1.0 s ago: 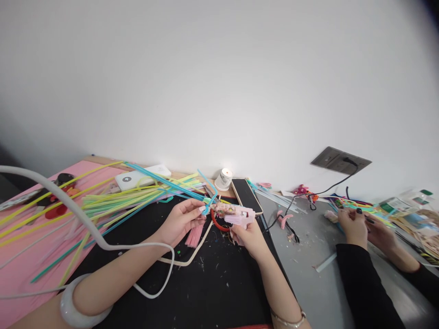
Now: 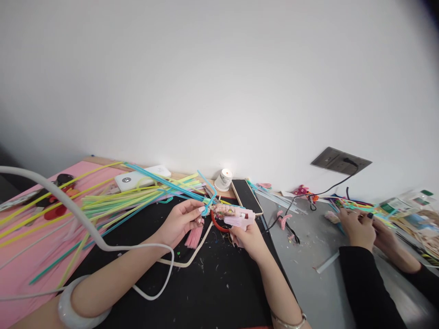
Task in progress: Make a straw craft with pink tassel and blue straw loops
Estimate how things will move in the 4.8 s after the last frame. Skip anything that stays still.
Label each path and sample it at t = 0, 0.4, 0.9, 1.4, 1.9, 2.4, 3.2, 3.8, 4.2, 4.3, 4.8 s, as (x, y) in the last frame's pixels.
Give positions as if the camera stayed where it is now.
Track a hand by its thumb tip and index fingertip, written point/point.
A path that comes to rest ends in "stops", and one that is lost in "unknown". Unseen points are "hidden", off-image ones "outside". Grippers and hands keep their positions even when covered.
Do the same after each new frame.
pink hot glue gun: (237, 216) (234, 217) (232, 217) (235, 216) (236, 216) (238, 214) (242, 212) (236, 216) (240, 213) (241, 214) (253, 207)
right hand: (228, 226)/(228, 229) (225, 227)/(226, 229) (225, 229)/(225, 231) (225, 224)/(224, 225) (228, 226)/(224, 221) (230, 226)/(225, 219) (232, 221)/(229, 217) (227, 226)/(224, 222) (231, 222)/(227, 216) (232, 222)/(229, 219) (243, 214)/(242, 218)

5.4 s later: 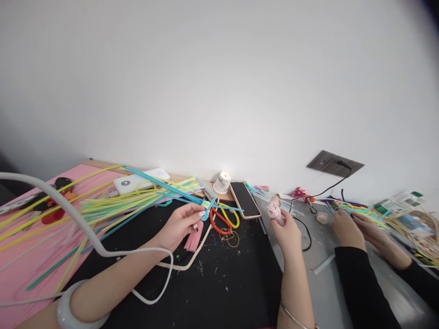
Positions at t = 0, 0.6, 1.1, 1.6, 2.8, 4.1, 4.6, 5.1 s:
pink hot glue gun: (276, 211) (272, 222) (373, 213) stops
blue straw loop piece: (206, 215) (208, 220) (213, 235) (209, 221) (206, 218) (210, 219) stops
left hand: (207, 214)/(205, 211) (211, 220)/(207, 218) (213, 232)/(213, 235) (209, 218)/(206, 214) (206, 213)/(201, 209) (210, 216)/(206, 211) (211, 217)/(209, 212) (212, 217)/(209, 213)
right hand: (274, 220)/(277, 212) (276, 215)/(277, 208) (232, 219)/(234, 229) (224, 225)/(227, 238) (208, 229)/(211, 240) (208, 224)/(208, 237) (209, 225)/(210, 236) (210, 223)/(213, 238)

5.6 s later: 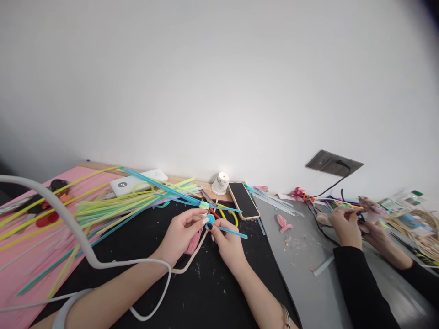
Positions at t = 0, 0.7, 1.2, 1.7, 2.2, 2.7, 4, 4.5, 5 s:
right hand: (210, 224)/(213, 236) (212, 226)/(213, 236) (213, 226)/(213, 236) (214, 227)/(215, 237) (212, 227)/(212, 236) (209, 226)/(210, 233) (211, 224)/(212, 229) stops

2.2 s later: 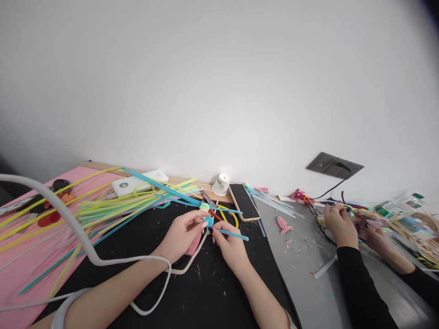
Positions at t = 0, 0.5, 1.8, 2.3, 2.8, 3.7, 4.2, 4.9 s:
left hand: (209, 223)/(210, 217) (208, 221)/(208, 213) (208, 222)/(210, 214) (207, 222)/(209, 217) (208, 221)/(208, 215) (208, 221)/(206, 209) stops
right hand: (212, 228)/(212, 237) (210, 226)/(210, 233) (211, 225)/(213, 230) (212, 224)/(213, 228) (212, 225)/(213, 228) (212, 225)/(212, 225) stops

